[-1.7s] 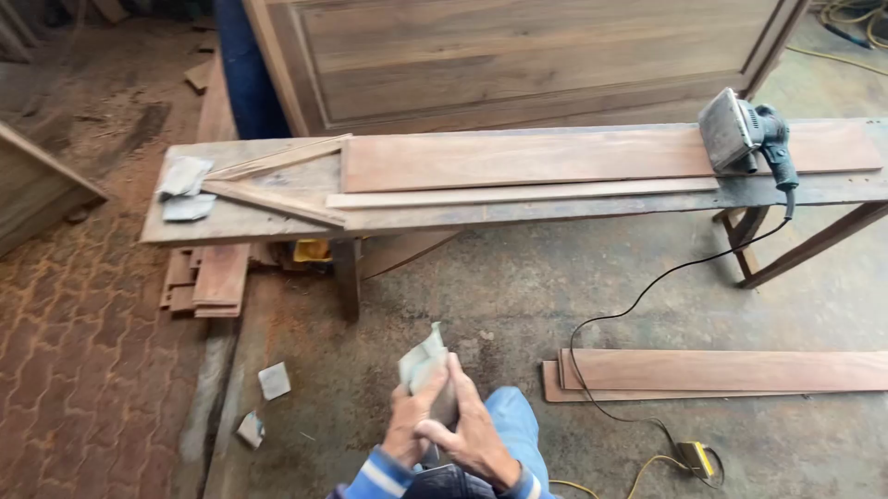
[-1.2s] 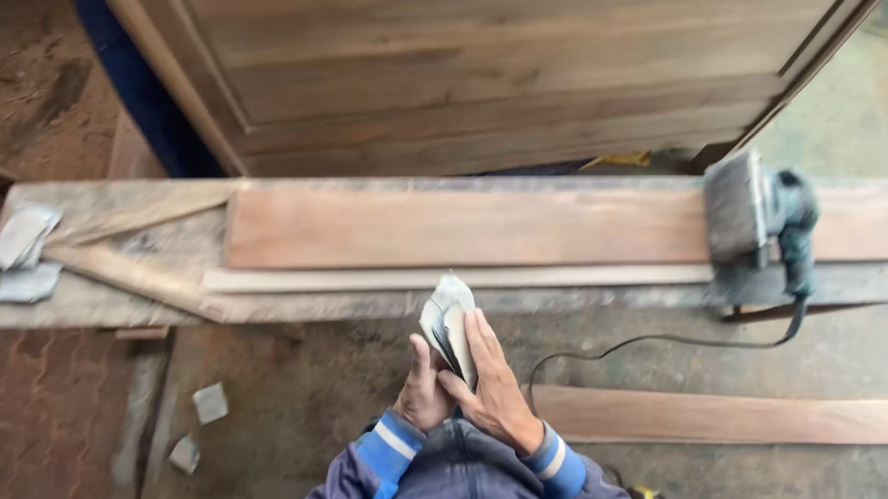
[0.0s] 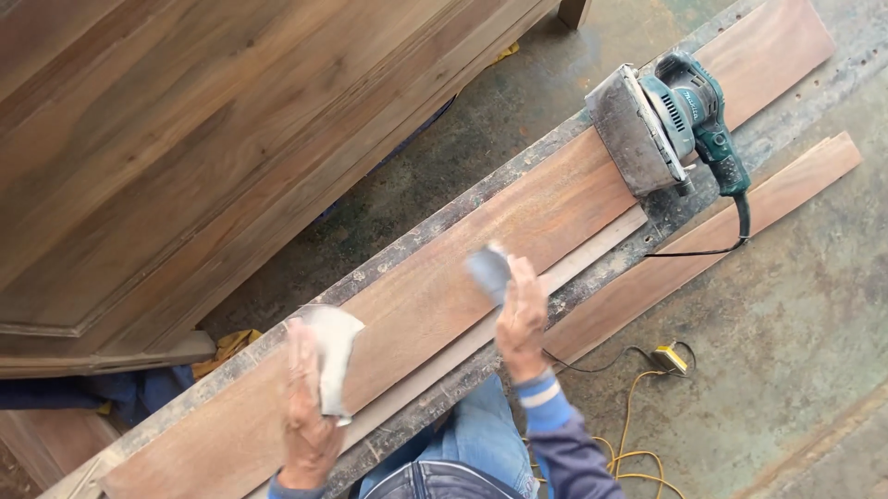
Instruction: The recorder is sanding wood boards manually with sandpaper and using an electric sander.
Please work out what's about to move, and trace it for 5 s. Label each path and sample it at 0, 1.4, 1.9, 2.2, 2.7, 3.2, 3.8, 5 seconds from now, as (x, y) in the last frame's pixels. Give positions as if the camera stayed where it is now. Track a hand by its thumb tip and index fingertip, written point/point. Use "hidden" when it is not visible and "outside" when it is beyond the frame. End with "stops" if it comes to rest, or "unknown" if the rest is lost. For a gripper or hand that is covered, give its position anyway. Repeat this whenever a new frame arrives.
large sandpaper sheet: (330, 358) (322, 377) (324, 368) (315, 372) (300, 376) (326, 367) (329, 372) outside
small folded sandpaper: (490, 273) (508, 192) (567, 212) (484, 282) (454, 303) (455, 262) (581, 174) (329, 360)
left hand: (334, 372)/(316, 340) (334, 397)/(327, 360) (356, 378)/(329, 347) (349, 382)/(321, 353) (354, 377)/(327, 347) (358, 371)/(329, 346) (362, 377)/(332, 350) (243, 472)/(190, 491)
right hand: (511, 279)/(507, 257) (494, 224)/(491, 195) (557, 241)/(563, 206) (527, 278)/(530, 239) (465, 345)/(447, 300) (463, 306)/(450, 266) (560, 207)/(575, 168) (357, 402)/(320, 362)

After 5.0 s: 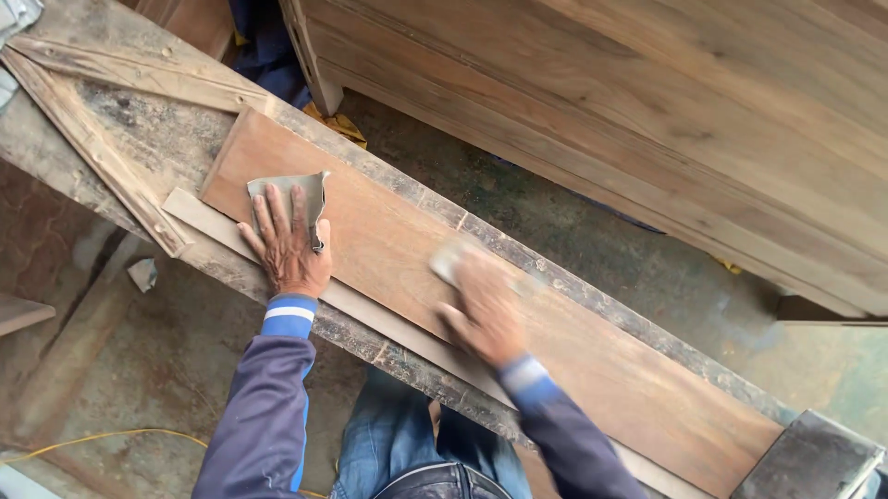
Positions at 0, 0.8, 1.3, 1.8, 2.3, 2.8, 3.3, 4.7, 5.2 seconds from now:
large sandpaper sheet: (289, 208) (301, 207) (93, 175) (101, 165) (102, 164) (85, 161) (86, 174) (89, 155) (94, 159)
small folded sandpaper: (469, 266) (360, 203) (325, 193) (394, 272) (307, 174) (241, 141) (542, 296) (384, 290) (286, 265)
left hand: (324, 224)/(293, 187) (320, 231)/(290, 182) (134, 178)/(96, 150) (139, 171)/(101, 142) (157, 179)/(101, 140) (128, 162)/(93, 139) (106, 175)/(95, 158) (128, 163)/(92, 137) (140, 171)/(92, 138)
right hand: (442, 311)/(463, 258) (346, 253)/(355, 202) (303, 246)/(322, 189) (368, 317)/(396, 272) (284, 224)/(312, 168) (208, 191)/(238, 135) (492, 300)/(538, 283) (356, 335)/(380, 286) (263, 314)/(274, 260)

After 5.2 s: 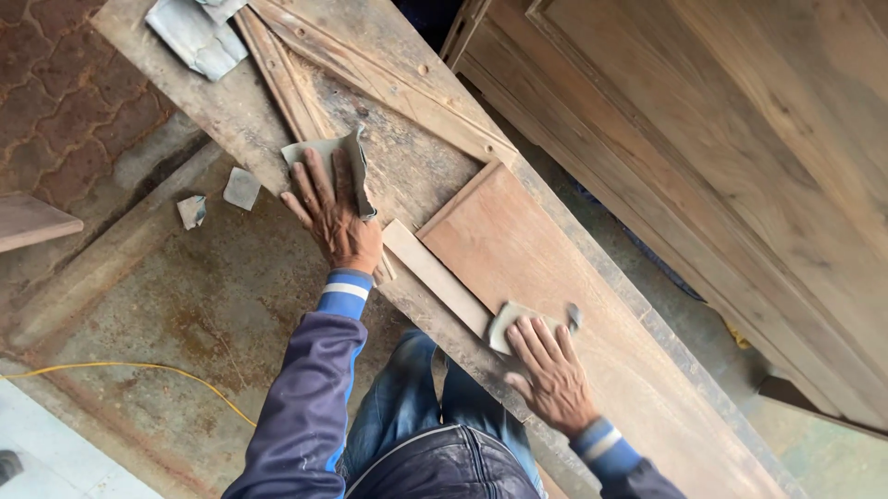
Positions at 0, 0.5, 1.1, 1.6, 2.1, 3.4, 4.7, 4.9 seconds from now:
large sandpaper sheet: (329, 172) (323, 173) (323, 167) (384, 181) (533, 256) (617, 309) (600, 300) (596, 291)
small folded sandpaper: (519, 328) (488, 313) (554, 378) (553, 360) (563, 366) (674, 478) (727, 489) (673, 438)
left hand: (368, 192)/(334, 150) (360, 191)/(328, 151) (374, 193)/(331, 144) (395, 201)/(390, 157) (544, 271)/(564, 244) (623, 332)/(628, 294) (608, 321)/(614, 283) (595, 311)/(608, 275)
right hand: (494, 374)/(502, 318) (477, 364)/(481, 312) (532, 422)/(545, 377) (531, 400)/(544, 357) (546, 412)/(560, 365) (644, 494)/(672, 470) (694, 482)/(734, 484) (648, 462)/(676, 437)

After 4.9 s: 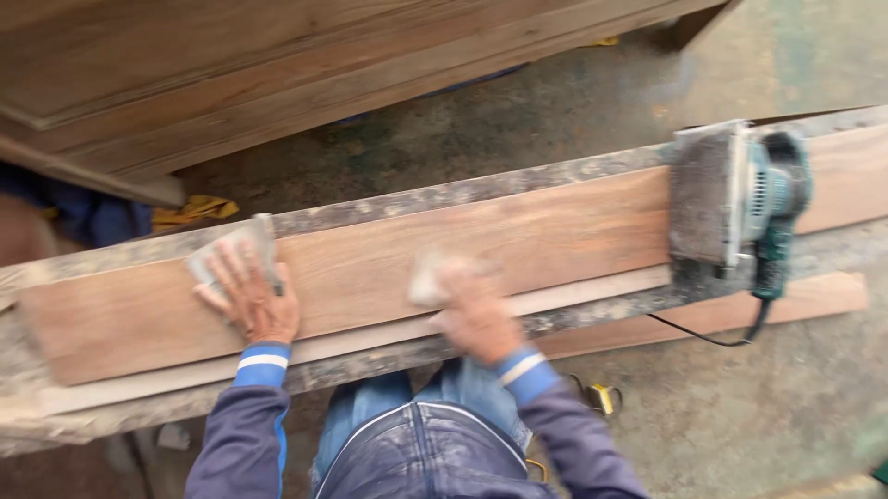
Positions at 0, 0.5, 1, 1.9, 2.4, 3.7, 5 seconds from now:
large sandpaper sheet: (236, 259) (135, 309) (136, 302) (125, 299) (244, 267) (287, 267) outside
small folded sandpaper: (443, 280) (244, 316) (427, 263) (554, 224) (491, 207) (501, 293) (126, 371)
left hand: (269, 267)/(224, 240) (186, 313)/(151, 278) (186, 310)/(152, 276) (180, 315)/(147, 277) (291, 283)/(258, 250) (328, 277)/(299, 246) outside
right hand: (442, 321)/(442, 277) (248, 352)/(259, 292) (395, 288)/(412, 268) (541, 236)/(562, 217) (474, 236)/(485, 232) (492, 326)/(500, 280) (164, 409)/(125, 373)

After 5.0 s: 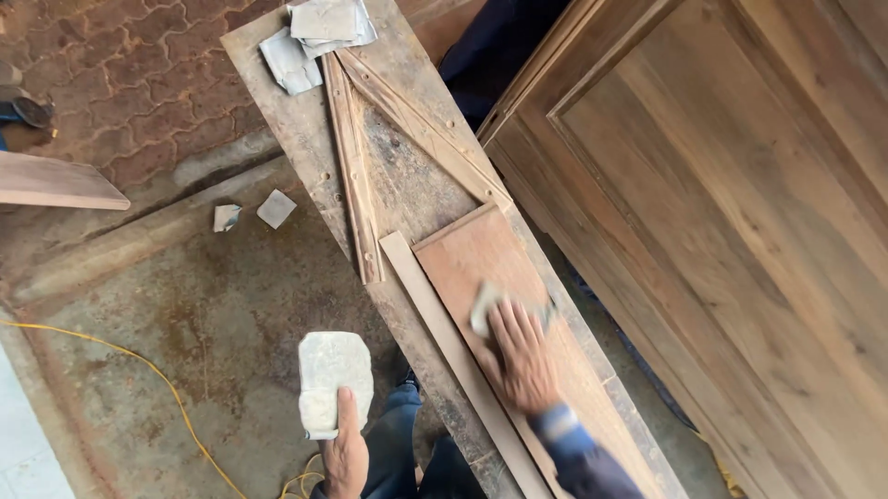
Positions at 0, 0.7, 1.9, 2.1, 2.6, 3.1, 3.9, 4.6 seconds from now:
large sandpaper sheet: (336, 383) (363, 418) (541, 392) (543, 394) (554, 414) (546, 382) (540, 394) (538, 369)
small folded sandpaper: (499, 310) (511, 262) (495, 241) (456, 255) (438, 278) (506, 225) (529, 252) (584, 252)
left hand: (348, 399)/(345, 380) (371, 421)/(350, 379) (525, 410)/(547, 372) (526, 407)/(549, 373) (533, 407)/(524, 405) (528, 399)/(553, 362) (532, 407)/(554, 370) (529, 390)/(549, 355)
right hand: (480, 355)/(496, 309) (518, 287)/(501, 257) (481, 257)/(468, 251) (461, 286)/(442, 282) (441, 292)/(424, 282) (508, 242)/(497, 233) (513, 259)/(502, 239) (572, 268)/(555, 241)

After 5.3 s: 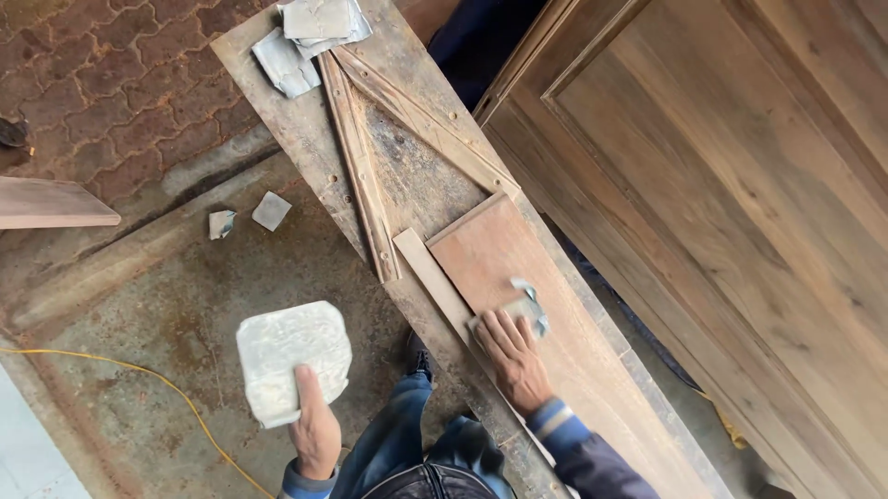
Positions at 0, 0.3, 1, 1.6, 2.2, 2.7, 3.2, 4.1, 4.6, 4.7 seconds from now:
large sandpaper sheet: (294, 360) (328, 327) (335, 321) (406, 265) (511, 260) (549, 339) outside (695, 433) outside outside
small folded sandpaper: (511, 317) (467, 232) (537, 221) (546, 344) (596, 425) (632, 463) outside (702, 442) outside outside
left hand: (305, 372)/(303, 350) (334, 340)/(334, 318) (353, 346)/(347, 323) (434, 292)/(425, 267) (518, 296)/(520, 252) (550, 371)/(568, 339) outside (702, 447)/(691, 415) outside outside
right hand: (500, 352)/(479, 321) (449, 286)/(432, 248) (520, 254)/(514, 208) (529, 386)/(547, 340) (576, 446)/(589, 411) (603, 486)/(625, 457) outside outside outside outside

